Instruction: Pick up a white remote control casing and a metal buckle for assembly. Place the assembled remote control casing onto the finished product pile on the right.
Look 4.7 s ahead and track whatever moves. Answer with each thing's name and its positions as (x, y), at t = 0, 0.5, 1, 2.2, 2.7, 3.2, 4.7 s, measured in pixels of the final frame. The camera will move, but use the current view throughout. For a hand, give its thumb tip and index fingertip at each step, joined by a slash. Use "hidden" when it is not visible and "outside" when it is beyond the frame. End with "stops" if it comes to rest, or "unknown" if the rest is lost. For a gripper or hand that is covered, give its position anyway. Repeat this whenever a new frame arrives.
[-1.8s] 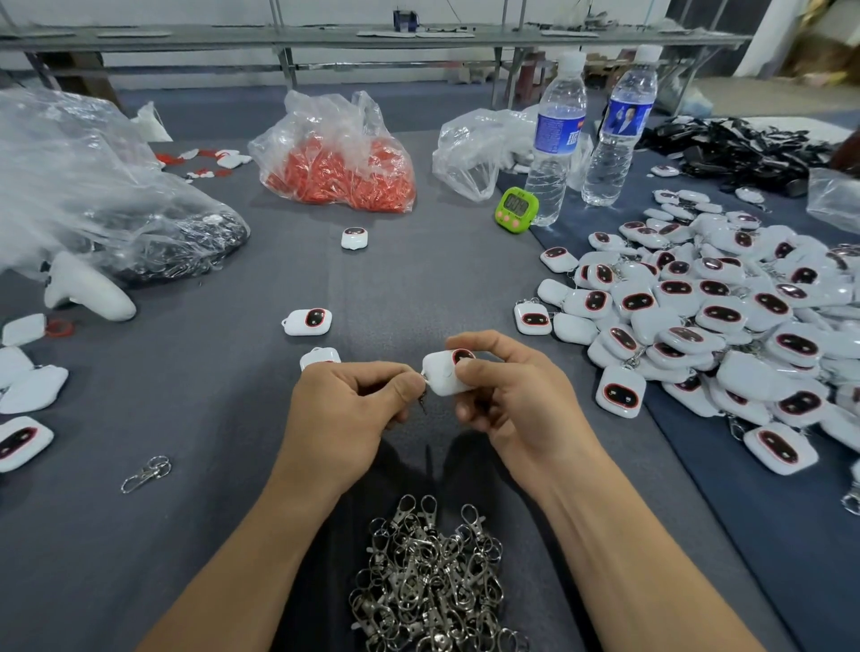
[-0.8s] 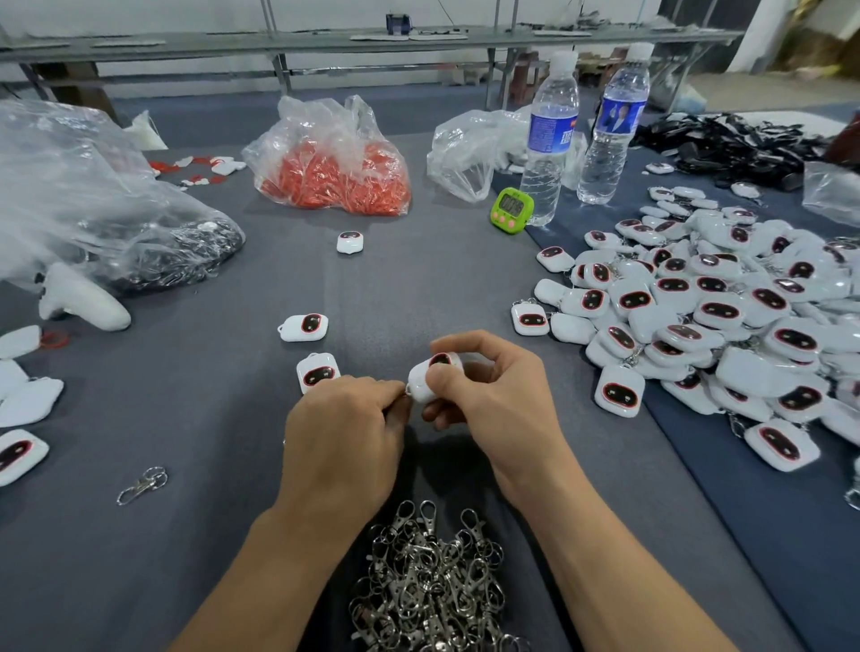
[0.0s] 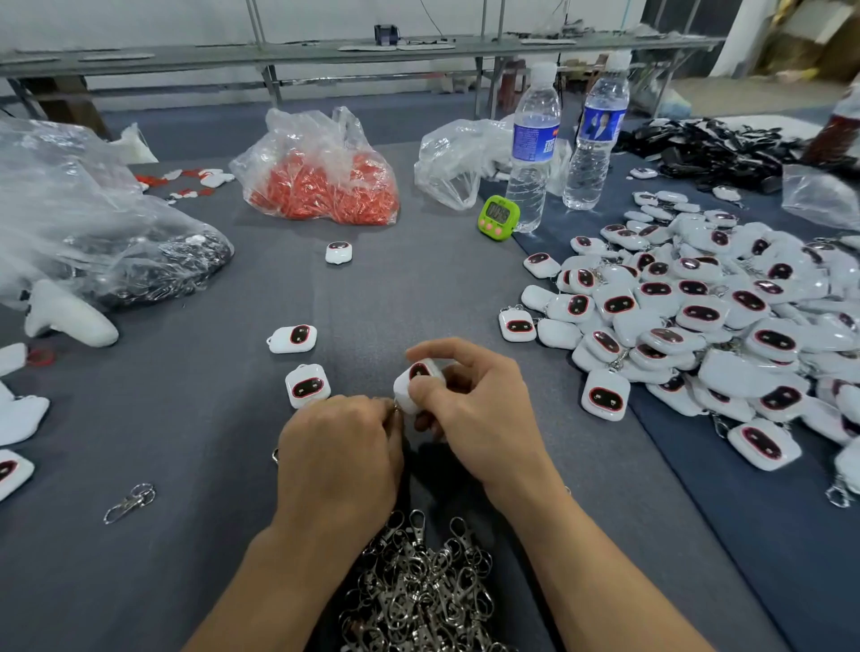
white remote casing with red-black face: (418, 384) (430, 379) (421, 375) (430, 381) (456, 356) (630, 305) (630, 305)
white remote casing with red-black face: (308, 386) (308, 386) (308, 386) (308, 386) (308, 386) (308, 386) (429, 384)
metal swivel buckle: (395, 407) (404, 400) (396, 388) (402, 387) (408, 384) hidden hidden
metal swivel buckle: (277, 456) (277, 456) (277, 456) hidden hidden hidden (375, 406)
left hand: (396, 410)/(388, 442) (411, 398)/(404, 438) (405, 383)/(425, 393) (406, 390)/(420, 387) (405, 398)/(397, 407) (296, 422)/(300, 420) (381, 396)/(386, 380)
right hand: (417, 386)/(404, 363) (429, 371)/(420, 353) (428, 367)/(425, 359) (431, 380)/(419, 376) (456, 362)/(455, 351) (400, 406)/(387, 378) (387, 413)/(391, 395)

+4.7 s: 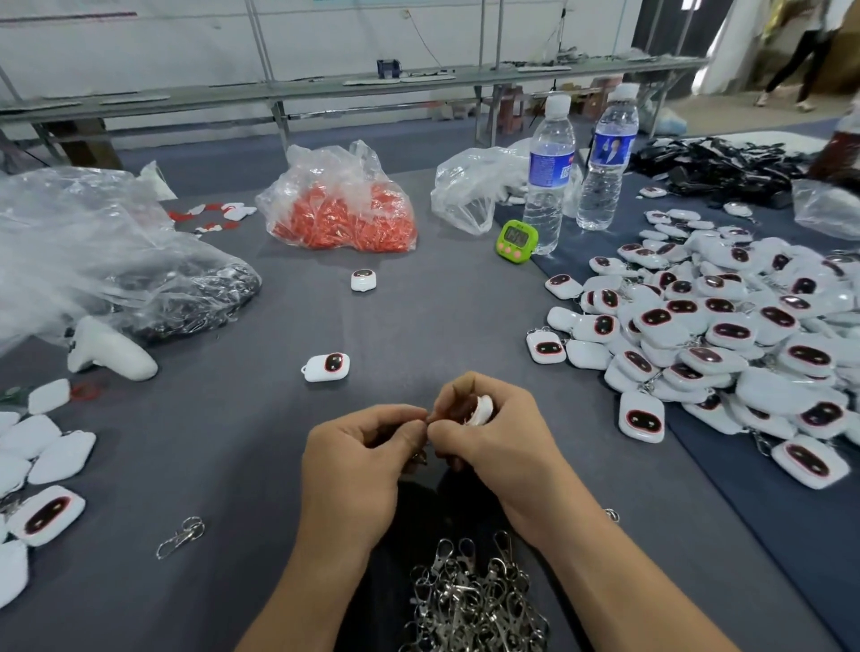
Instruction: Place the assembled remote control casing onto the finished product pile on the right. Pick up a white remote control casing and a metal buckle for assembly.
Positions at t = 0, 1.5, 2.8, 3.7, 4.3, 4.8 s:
white remote casing with red-black face: (480, 410) (462, 426) (484, 413) (488, 413) (494, 397) (463, 412)
metal swivel buckle: (423, 433) (417, 454) (441, 434) (439, 433) (428, 449) (434, 449)
left hand: (421, 422)/(429, 406) (408, 428)/(427, 392) (437, 442)/(448, 432) (429, 444)/(440, 444) (426, 454)/(420, 462) (435, 457)/(437, 460)
right hand: (430, 439)/(435, 421) (431, 429)/(425, 427) (444, 425)/(435, 426) (442, 427)/(437, 431) (468, 413)/(479, 396) (447, 420)/(452, 403)

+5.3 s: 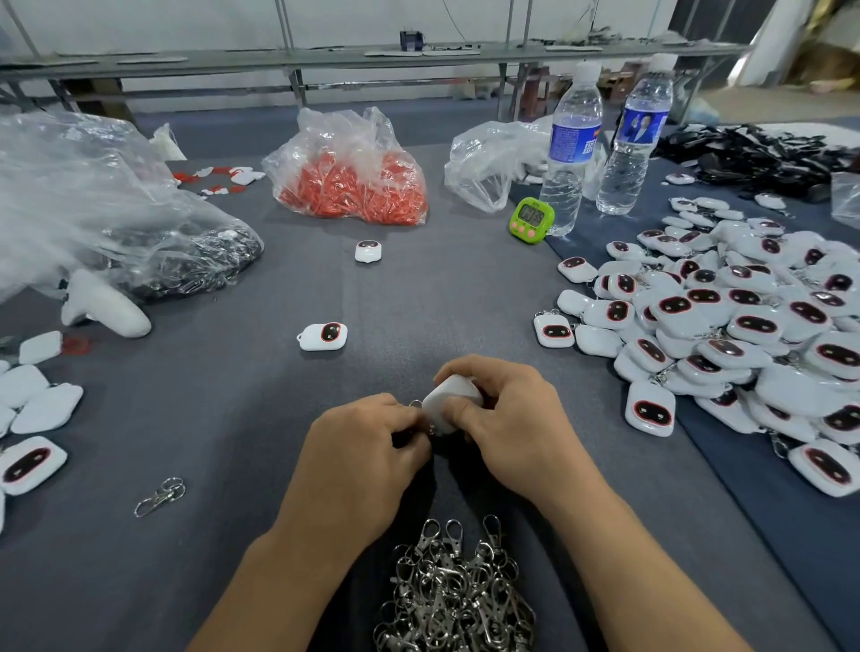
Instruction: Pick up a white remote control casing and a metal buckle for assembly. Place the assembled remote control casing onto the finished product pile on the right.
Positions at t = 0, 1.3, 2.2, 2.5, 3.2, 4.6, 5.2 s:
white remote casing with red-black face: (451, 402) (470, 405) (466, 404) (468, 396) (465, 388) (470, 379) (639, 289)
metal swivel buckle: (422, 414) (440, 407) (438, 427) (443, 422) (440, 404) (436, 388) (585, 288)
left hand: (427, 434)/(435, 436) (437, 432)/(444, 417) (451, 431)/(451, 433) (455, 414)/(471, 419) (449, 404)/(465, 400) (436, 390)/(449, 390) (410, 399)/(405, 369)
right hand: (443, 405)/(435, 390) (474, 413)/(457, 399) (463, 401)/(452, 394) (467, 395)/(451, 386) (465, 386)/(446, 378) (465, 384)/(450, 368) (554, 345)/(562, 292)

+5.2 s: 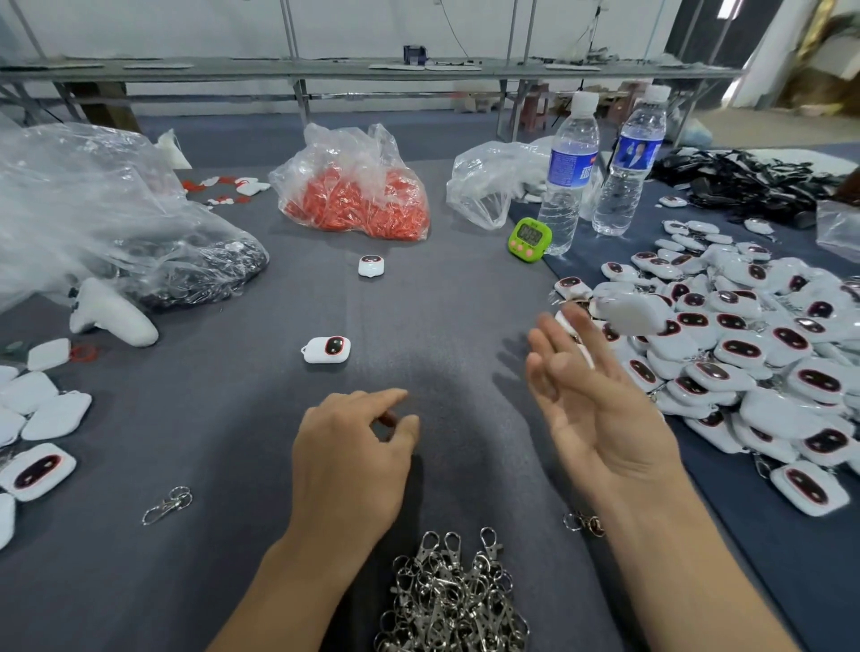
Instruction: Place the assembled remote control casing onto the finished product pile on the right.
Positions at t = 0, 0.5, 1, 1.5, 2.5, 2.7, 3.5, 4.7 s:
white remote casing with red-black face: (632, 313) (594, 423) stops
white remote casing with red-black face: (327, 350) (334, 346) (329, 349) (377, 418) (479, 460) (480, 458) (464, 469) (465, 467)
white remote casing with red-black face: (371, 266) (371, 266) (359, 282) (412, 394) (419, 404) stops
metal swivel buckle: (580, 309) (585, 394) stops
left hand: (411, 414)/(407, 384) (342, 350)/(340, 334) (346, 361)/(347, 334) (417, 409)/(405, 381) (447, 497)/(452, 472) (421, 457)/(418, 437) (399, 474)/(429, 408) (412, 455)/(418, 454)
right hand: (550, 366)/(559, 314) (394, 326)/(392, 295) (357, 308)/(355, 290) (405, 427)/(389, 415) (450, 481)/(449, 456) (441, 475)/(464, 451) (423, 471)/(419, 467) (432, 464)/(419, 467)

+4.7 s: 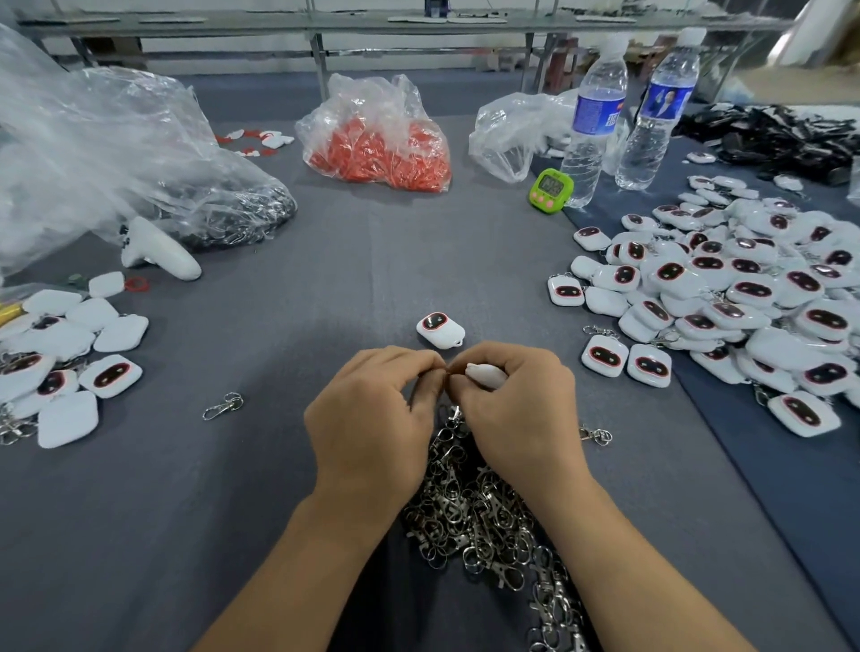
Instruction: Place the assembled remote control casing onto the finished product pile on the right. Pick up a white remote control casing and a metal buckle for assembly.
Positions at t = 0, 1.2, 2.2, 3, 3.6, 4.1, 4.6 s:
white remote casing with red-black face: (485, 375) (502, 374) (492, 363) (503, 361) (496, 353) (499, 352) (486, 353)
metal swivel buckle: (453, 411) (463, 404) (471, 396) (470, 402) (465, 407) (467, 404) (439, 389)
left hand: (437, 369)/(442, 369) (457, 401)/(464, 390) (472, 402)/(480, 394) (468, 401)/(470, 395) (456, 385)/(462, 392) (458, 388)/(461, 396) (428, 400)/(428, 390)
right hand: (454, 380)/(443, 379) (460, 397)/(455, 395) (467, 393)/(468, 367) (469, 388)/(494, 362) (457, 373)/(485, 351) (455, 367)/(482, 349) (480, 360)/(469, 342)

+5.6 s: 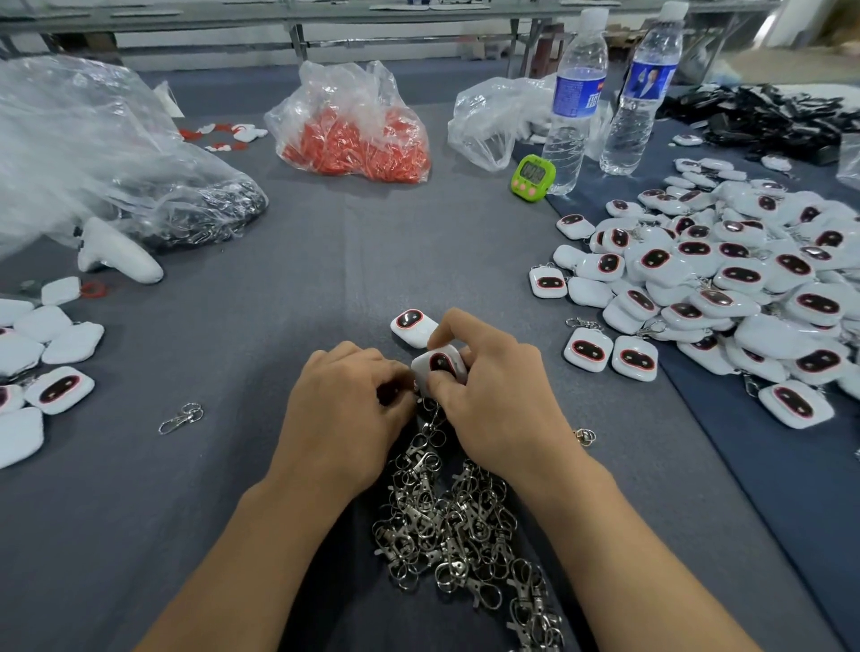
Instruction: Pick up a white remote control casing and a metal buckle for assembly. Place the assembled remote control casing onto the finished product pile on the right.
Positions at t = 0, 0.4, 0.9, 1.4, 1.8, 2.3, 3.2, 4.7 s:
white remote casing with red-black face: (439, 368) (446, 372) (459, 361) (464, 357) (457, 364) (465, 355) (455, 356) (495, 328)
metal swivel buckle: (418, 395) (422, 395) (432, 388) (445, 389) (429, 378) (432, 384) (437, 397) (447, 352)
left hand: (412, 393)/(416, 388) (409, 380)/(405, 392) (431, 358)/(433, 352) (440, 370)/(445, 361) (423, 377)/(420, 389) (444, 359)/(456, 357) (431, 384)/(419, 422) (434, 379)/(439, 356)
right hand: (434, 365)/(434, 355) (445, 378)/(446, 360) (452, 365)/(446, 352) (458, 358)/(452, 349) (452, 363)/(454, 348) (460, 355)/(453, 339) (451, 344)/(462, 332) (492, 335)/(486, 316)

